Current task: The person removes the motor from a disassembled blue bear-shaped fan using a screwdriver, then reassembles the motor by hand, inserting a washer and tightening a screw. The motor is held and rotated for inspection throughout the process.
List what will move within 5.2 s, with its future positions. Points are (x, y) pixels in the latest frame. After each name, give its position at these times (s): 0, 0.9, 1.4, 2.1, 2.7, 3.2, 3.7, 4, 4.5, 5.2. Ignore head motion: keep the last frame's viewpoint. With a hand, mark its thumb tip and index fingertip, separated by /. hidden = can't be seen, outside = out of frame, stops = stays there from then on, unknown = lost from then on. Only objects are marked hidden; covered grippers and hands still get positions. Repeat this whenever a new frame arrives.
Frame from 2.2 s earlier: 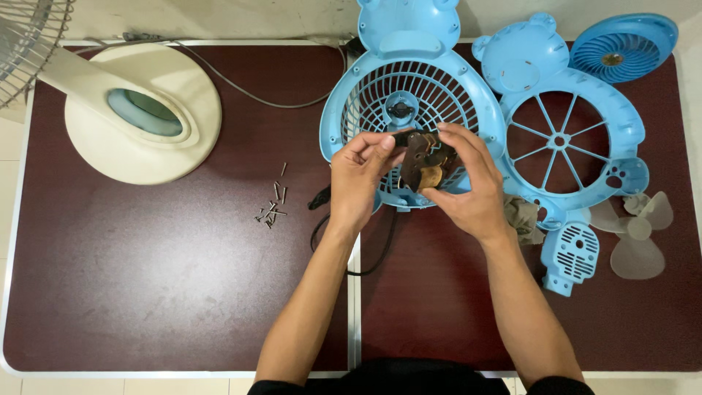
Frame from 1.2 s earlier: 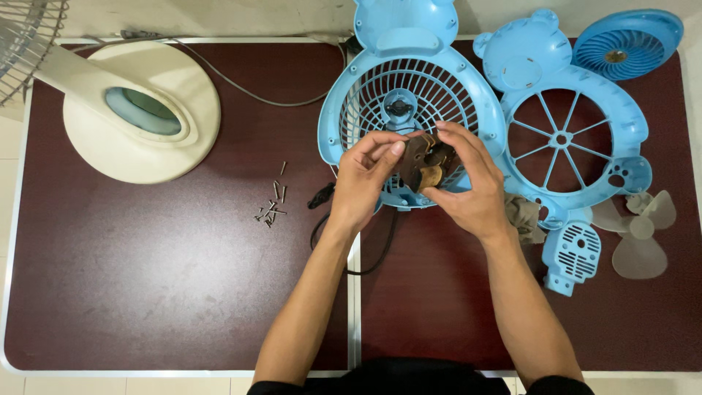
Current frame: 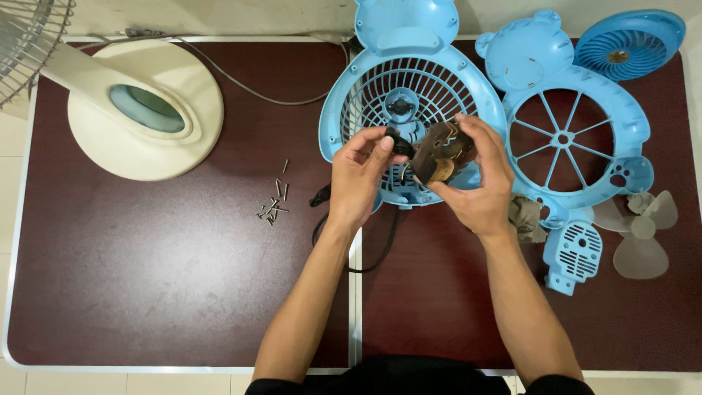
brown motor stator with coil: (442, 154) (447, 147) (440, 152) (429, 153) (424, 155) (440, 161) (441, 154) (447, 152) (440, 153) (444, 156)
black motor bearing bracket: (400, 144) (395, 135) (387, 138) (407, 135) (412, 128) (427, 138) (409, 131) (414, 130) (420, 128) (431, 144)
left hand: (390, 139)/(395, 131) (388, 138)/(385, 111) (383, 141)/(374, 119) (395, 144)/(400, 122) (395, 135)/(405, 114) (416, 152)/(423, 134) (396, 145)/(395, 132) (402, 157)/(395, 147) (408, 158)/(403, 130) (427, 175)/(418, 156)
right hand: (422, 176)/(462, 122) (424, 171)/(467, 116) (422, 179)/(458, 121) (424, 179)/(448, 127) (423, 179)/(436, 137) (410, 174)/(451, 135) (413, 186)/(459, 126) (422, 184)/(460, 119) (416, 184)/(450, 120) (419, 180)/(448, 124)

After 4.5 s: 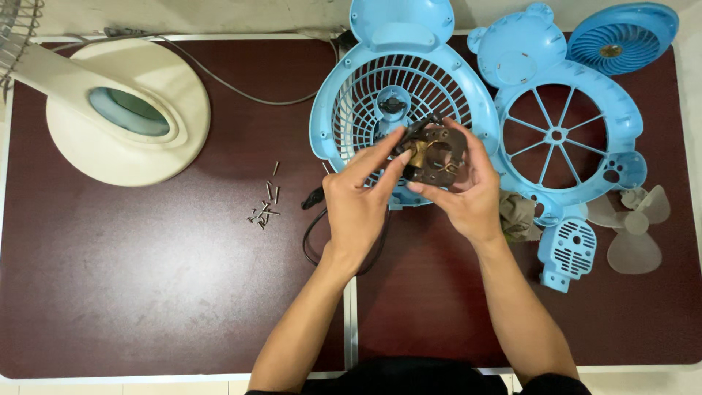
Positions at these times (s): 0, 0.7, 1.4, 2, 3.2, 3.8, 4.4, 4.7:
black motor bearing bracket: (415, 129) (426, 147) (426, 147) (422, 150) (418, 157) (418, 153) (427, 146) (428, 138)
left hand: (403, 161)/(397, 132) (422, 179)/(413, 160) (416, 174)/(416, 138) (414, 173)/(417, 140) (411, 164)/(412, 142) (419, 165)/(415, 145) (437, 193)/(417, 148) (433, 183)/(413, 136)
right hand: (411, 186)/(446, 120) (414, 182)/(443, 124) (409, 185)/(438, 123) (406, 191)/(432, 126) (404, 195)/(426, 127) (406, 194)/(428, 126) (412, 175)/(441, 120) (416, 165)/(447, 119)

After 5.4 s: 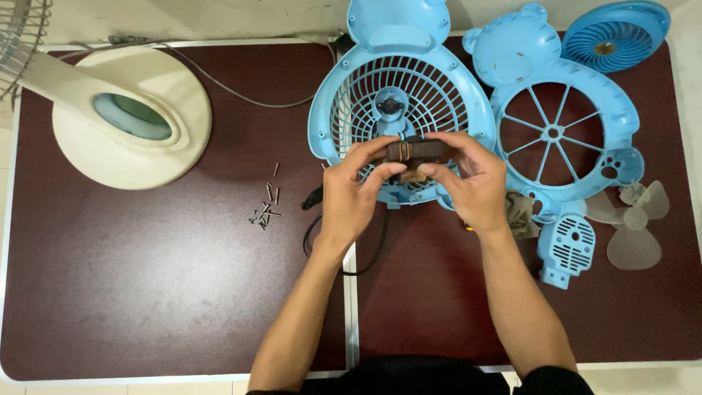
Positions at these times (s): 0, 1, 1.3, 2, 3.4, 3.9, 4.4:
brown motor stator with coil: (416, 155) (415, 152) (414, 154) (414, 149) (412, 148) (423, 141) (427, 142)
black motor bearing bracket: (412, 139) (415, 144) (414, 145) (413, 139) (411, 135) (424, 127) (429, 128)
left hand: (398, 166)/(393, 139) (393, 147)/(395, 130) (393, 146)/(396, 136) (398, 154)/(394, 134) (396, 148)/(394, 127) (300, 156)/(309, 146) (330, 194)/(321, 170)
right hand: (420, 166)/(428, 135) (439, 148)/(436, 131) (439, 149)/(432, 137) (433, 151)/(426, 135) (432, 148)/(424, 136) (445, 140)/(433, 135) (449, 141)/(437, 134)

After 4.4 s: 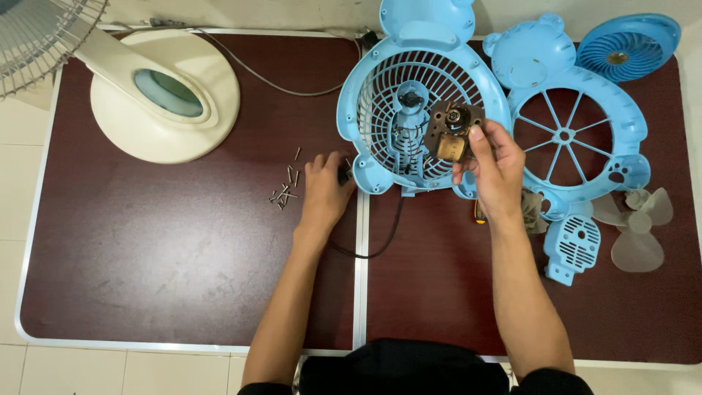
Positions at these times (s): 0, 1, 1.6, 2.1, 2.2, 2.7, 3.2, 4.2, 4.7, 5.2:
brown motor stator with coil: (453, 132) (448, 128) (445, 133) (444, 135) stops
silver cylindrical rotor: hidden (375, 125) (423, 121) (427, 126) (428, 127) (438, 132) (436, 130) (443, 125) (438, 129) (438, 128)
left hand: (352, 181)/(345, 157) (383, 138)/(379, 111) (428, 139)/(421, 97) (429, 143)/(426, 108) (430, 142)/(427, 109) (439, 149)/(439, 118) (439, 148)/(439, 116) (431, 137)/(427, 103) stops
right hand: (476, 131)/(463, 125) (471, 128)/(460, 120) (464, 132)/(455, 125) (462, 132)/(451, 129) (462, 133)/(451, 128) (455, 136)/(446, 129) (453, 138)/(445, 131) (464, 133)/(450, 126) (458, 136)/(447, 129) (457, 134)/(447, 131)

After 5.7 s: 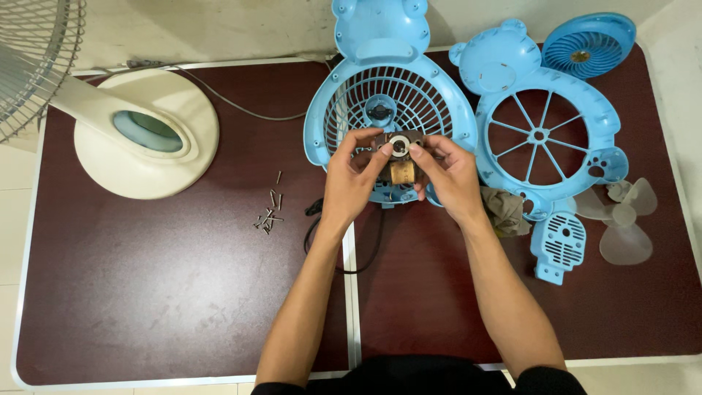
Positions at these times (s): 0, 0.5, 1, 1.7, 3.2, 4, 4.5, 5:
silver cylindrical rotor: (398, 146) (402, 144) (410, 137) (412, 138) (409, 138) (405, 138) stops
black motor bearing bracket: (314, 207) (314, 207) (312, 206) (310, 205) (388, 154) (406, 151) (411, 150) (405, 151)
left hand: (388, 149)/(382, 132) (391, 152)/(383, 129) (326, 144)/(331, 137) (317, 209)/(308, 195) (374, 160)/(380, 152) (386, 154)/(389, 141) (390, 152)/(393, 143) (388, 151)/(387, 142)
right hand: (415, 149)/(409, 147) (417, 148)/(410, 147) (426, 140)/(418, 142) (427, 141)/(416, 143) (427, 143)/(416, 142) (423, 148)/(416, 141) (422, 150)/(417, 142) (418, 152)/(412, 143)

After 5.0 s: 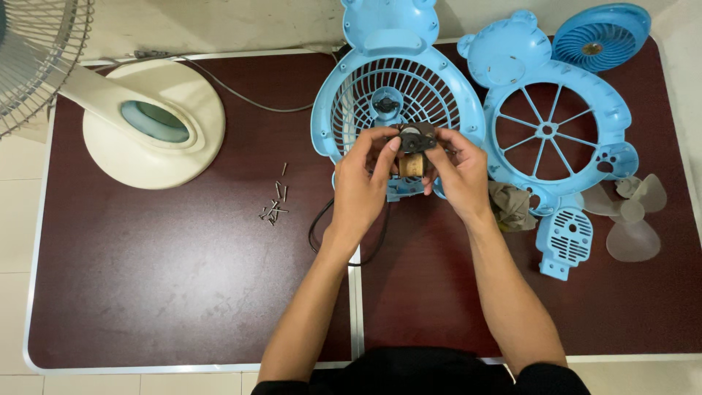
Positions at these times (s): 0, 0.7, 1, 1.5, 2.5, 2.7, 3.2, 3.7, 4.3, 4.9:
black motor bearing bracket: (415, 143) (412, 143) (410, 144) (404, 141) (407, 146) (408, 146) (409, 147) (410, 147) stops
left hand: (397, 143)/(397, 134) (407, 160)/(399, 118) (400, 155)/(398, 124) (392, 147)/(393, 121) (396, 149)/(396, 122) (397, 149)/(397, 124) (403, 155)/(398, 126) (404, 155)/(399, 129) stops
right hand: (428, 144)/(421, 135) (429, 144)/(420, 137) (428, 147)/(419, 137) (429, 149)/(419, 135) (426, 149)/(419, 137) (426, 149)/(420, 135) (428, 146)/(420, 137) (420, 153)/(417, 136) (418, 162)/(421, 136) (430, 150)/(421, 143)

